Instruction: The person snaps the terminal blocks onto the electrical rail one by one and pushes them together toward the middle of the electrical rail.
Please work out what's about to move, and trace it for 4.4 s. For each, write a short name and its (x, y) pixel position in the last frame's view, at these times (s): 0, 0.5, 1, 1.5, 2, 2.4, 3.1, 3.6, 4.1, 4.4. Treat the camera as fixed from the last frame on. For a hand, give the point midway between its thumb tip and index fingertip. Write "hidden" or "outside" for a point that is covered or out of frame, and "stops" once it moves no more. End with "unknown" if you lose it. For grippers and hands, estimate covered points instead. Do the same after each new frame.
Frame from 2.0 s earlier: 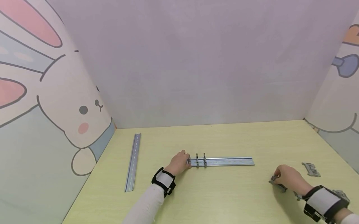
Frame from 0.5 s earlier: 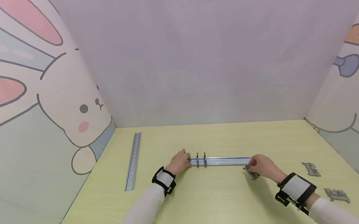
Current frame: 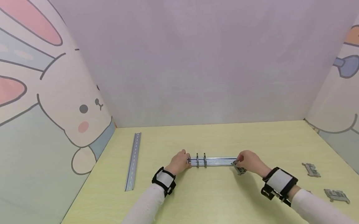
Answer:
gray terminal block: (239, 167) (227, 164) (218, 162) (215, 161) (213, 160) stops
right hand: (239, 164) (228, 161) (221, 159) (217, 159) (216, 158) (217, 158) (215, 154) (214, 154) (214, 155) (214, 150)

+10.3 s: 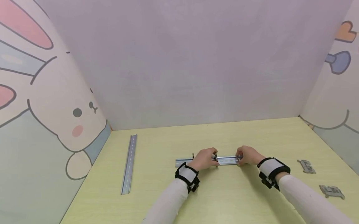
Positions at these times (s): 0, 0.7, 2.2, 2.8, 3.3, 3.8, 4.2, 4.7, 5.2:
gray terminal block: (201, 161) (201, 161) (202, 159) (208, 159) (212, 159) stops
left hand: (220, 158) (213, 154) (206, 159) (211, 158) (215, 158) (215, 158) (216, 158) (213, 152) (201, 151)

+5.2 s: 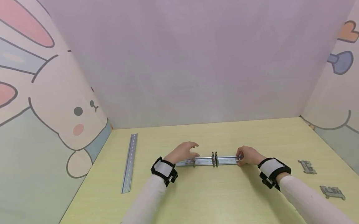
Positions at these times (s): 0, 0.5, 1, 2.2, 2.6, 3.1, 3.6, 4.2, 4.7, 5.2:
gray terminal block: (194, 162) (194, 162) (194, 159) (202, 160) (206, 159) (209, 159) stops
left hand: (201, 150) (196, 153) (197, 157) (206, 158) (210, 158) unknown

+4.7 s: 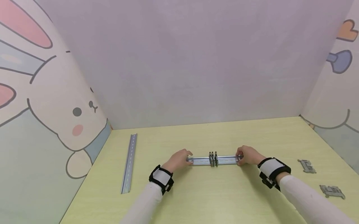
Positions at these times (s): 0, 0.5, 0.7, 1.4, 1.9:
silver metal rail: (213, 161) (213, 161) (213, 161) (212, 158) (210, 152)
gray terminal block: (217, 159) (217, 159) (217, 159) (215, 156) (214, 150)
gray terminal block: (213, 159) (213, 159) (213, 159) (212, 156) (210, 150)
gray terminal block: (210, 159) (210, 159) (210, 159) (210, 156) (208, 150)
right hand: (239, 161) (239, 161) (239, 161) (238, 158) (235, 153)

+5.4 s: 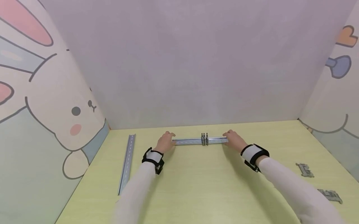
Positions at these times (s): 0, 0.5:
left hand: (178, 139) (158, 144)
right hand: (226, 140) (235, 147)

